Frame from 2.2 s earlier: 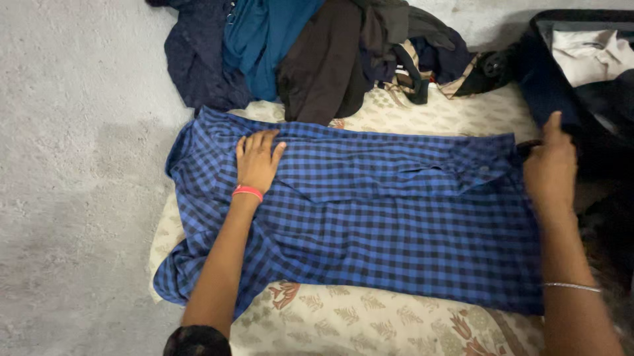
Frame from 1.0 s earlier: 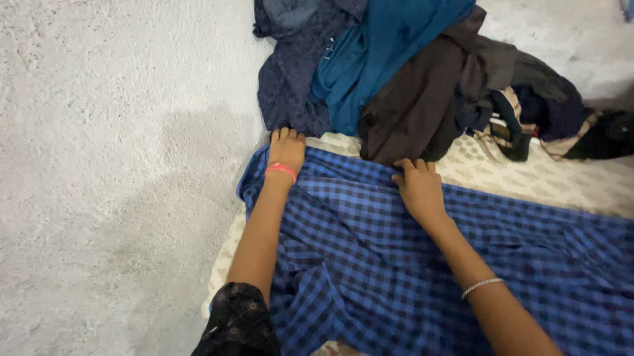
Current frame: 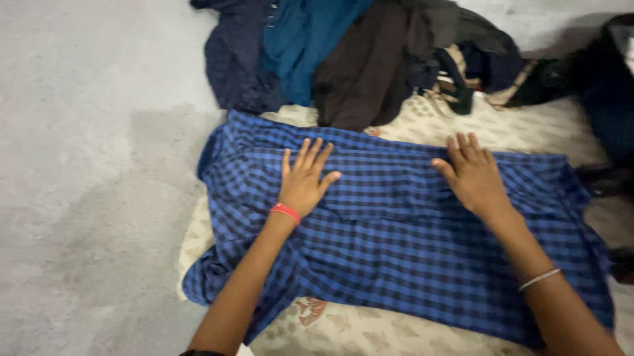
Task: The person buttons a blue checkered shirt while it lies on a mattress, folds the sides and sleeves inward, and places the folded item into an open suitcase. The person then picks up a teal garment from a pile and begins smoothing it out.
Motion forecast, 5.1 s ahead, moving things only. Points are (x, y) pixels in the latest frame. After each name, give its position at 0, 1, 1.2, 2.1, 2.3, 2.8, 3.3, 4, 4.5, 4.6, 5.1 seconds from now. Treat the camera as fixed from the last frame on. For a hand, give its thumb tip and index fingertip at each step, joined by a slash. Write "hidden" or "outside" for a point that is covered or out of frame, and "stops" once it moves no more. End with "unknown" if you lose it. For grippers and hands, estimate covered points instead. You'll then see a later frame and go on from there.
blue checkered shirt: (386, 222) (386, 213) (395, 201) (369, 178) (371, 179) (382, 184) (390, 186) (378, 185) (386, 193) (390, 189) (391, 189)
left hand: (339, 174)/(328, 144) (335, 286)/(358, 261) (313, 235)/(329, 225) (323, 172)/(334, 162) (331, 177)/(336, 169) (402, 210)/(398, 176) (276, 162)/(291, 151) (231, 175)/(238, 182) (219, 190)/(212, 185) (217, 188)/(209, 182) (347, 159)/(343, 146)
right hand: (435, 164)/(451, 137) (494, 334)/(470, 287) (535, 339)/(501, 278) (566, 227)/(572, 201) (553, 214)/(564, 189) (466, 214)/(486, 181) (275, 272)/(253, 250) (369, 58)/(366, 41) (290, 214)/(282, 188) (290, 208)/(284, 189) (328, 62)/(364, 26)

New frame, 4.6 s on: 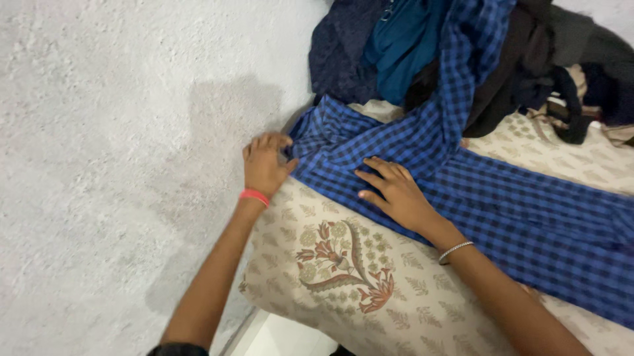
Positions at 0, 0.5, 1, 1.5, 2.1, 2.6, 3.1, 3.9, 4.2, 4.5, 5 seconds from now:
blue checkered shirt: (466, 198) (465, 199) (463, 205) (460, 202) (468, 204) (463, 206) (459, 201) (455, 203) (469, 207) (453, 203) (521, 198)
left hand: (297, 158)/(291, 152) (427, 157)/(426, 144) (422, 163)/(419, 149) (409, 154)/(408, 151) (363, 182)/(384, 161) (363, 185)/(359, 167) (445, 186)/(447, 153) (380, 136)/(383, 124) (302, 143)/(274, 135) (311, 126)/(317, 125) (630, 135)/(590, 112)
right hand: (362, 192)/(359, 173) (429, 57)/(480, 24) (598, 119)/(592, 100) (536, 240)/(552, 200) outside/(621, 240) (511, 169)/(511, 163) (512, 166)/(507, 161) (511, 182)/(553, 158) (356, 142)/(374, 121) (339, 135)/(347, 120) (581, 132)/(531, 114)

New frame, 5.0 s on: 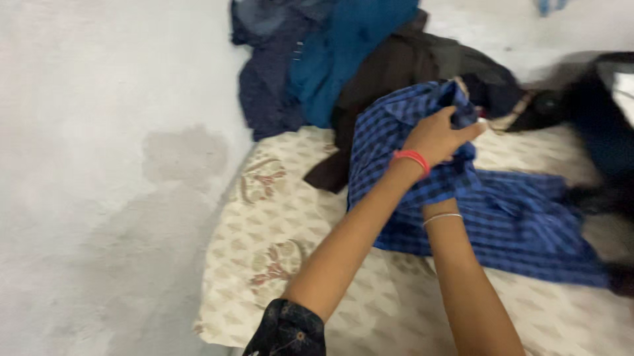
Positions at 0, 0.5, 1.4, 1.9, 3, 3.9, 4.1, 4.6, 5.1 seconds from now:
blue checkered shirt: (436, 188) (486, 197) (456, 191) (443, 185) (443, 185) (445, 185) (446, 187) (438, 187) (437, 183)
left hand: (485, 126)/(461, 113) (423, 147)/(404, 136) (388, 151)/(375, 132) (406, 175)/(396, 154) (416, 157)/(411, 143) (402, 213)/(404, 206) (410, 209)/(409, 202) (437, 142)/(433, 131) (438, 134)/(429, 128)
right hand: (460, 128)/(423, 121) (586, 173)/(544, 157) (539, 163)/(512, 151) (593, 153)/(590, 145) (445, 163)/(466, 148) (430, 207)/(414, 226) (444, 196)/(416, 205) (431, 208)/(416, 215) (448, 201)/(441, 209)

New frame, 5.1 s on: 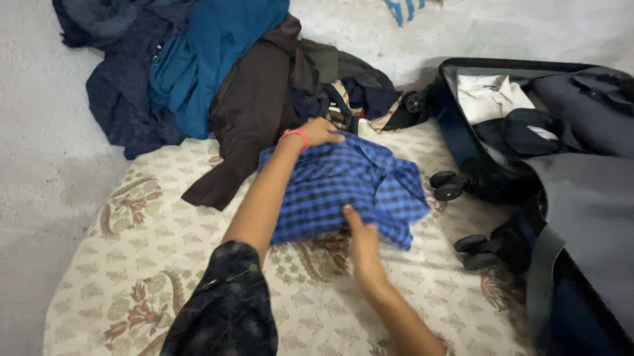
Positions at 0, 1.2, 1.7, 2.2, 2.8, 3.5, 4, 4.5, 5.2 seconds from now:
blue checkered shirt: (345, 190) (351, 163) (348, 165) (348, 165) (355, 174) (354, 171) (351, 165) (353, 159) (403, 128)
left hand: (342, 141)/(335, 136) (299, 184)/(298, 181) (349, 162)/(339, 141) (346, 164)/(337, 140) (344, 164)/(333, 142) (344, 165)/(335, 142) (344, 165)/(335, 144) (328, 156)/(317, 137) (355, 125)/(356, 119)
right hand: (349, 209)/(346, 217) (407, 191)/(407, 196) (351, 157)/(366, 141) (373, 160)/(383, 148) (338, 130)/(335, 121) (346, 124)/(341, 115) (310, 116)/(315, 112) (389, 160)/(406, 150) (450, 124)/(447, 119)

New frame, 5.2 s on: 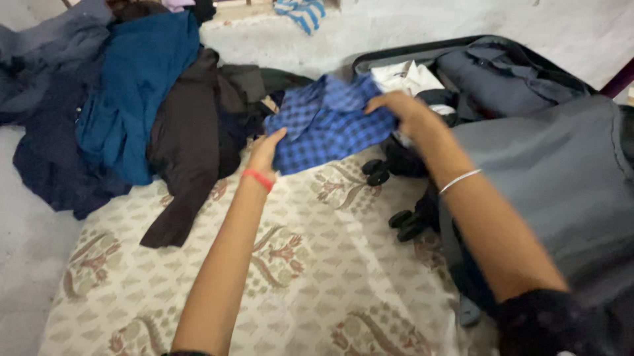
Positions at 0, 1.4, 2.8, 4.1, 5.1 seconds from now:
blue checkered shirt: (332, 124) (408, 76) (408, 78) (409, 72) (409, 72)
left hand: (285, 130)/(287, 124) (370, 88)/(365, 90) (371, 67)/(375, 62) (403, 105)/(386, 94) (411, 97)/(406, 95)
right hand: (370, 111)/(368, 107) (438, 59)/(450, 46) (369, 94)/(376, 80) (437, 99)/(433, 95) (455, 96)/(456, 93)

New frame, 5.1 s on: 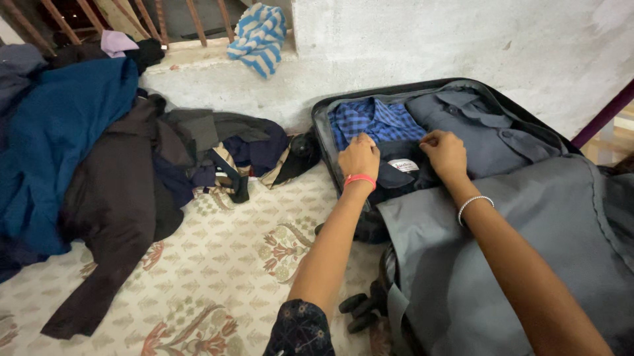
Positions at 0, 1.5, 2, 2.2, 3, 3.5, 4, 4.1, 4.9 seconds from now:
teal garment: (57, 143) (57, 143) (57, 143) (65, 119) (236, 216) (223, 234) (234, 234) (240, 230) (232, 254)
left hand: (374, 145)/(369, 142) (193, 239)/(177, 209) (77, 183)/(16, 156) (56, 164)/(15, 141) (185, 258)/(168, 235) (157, 268)/(123, 257) (191, 272)/(177, 248) (190, 270)/(180, 248) (101, 277)/(114, 264)
right hand: (422, 145)/(424, 141) (182, 231)/(164, 210) (95, 202)/(80, 174) (117, 198)/(110, 174) (279, 201)/(284, 187) (238, 269)/(236, 235) (230, 259)/(247, 250) (233, 258)/(251, 250) (268, 238)/(266, 199)

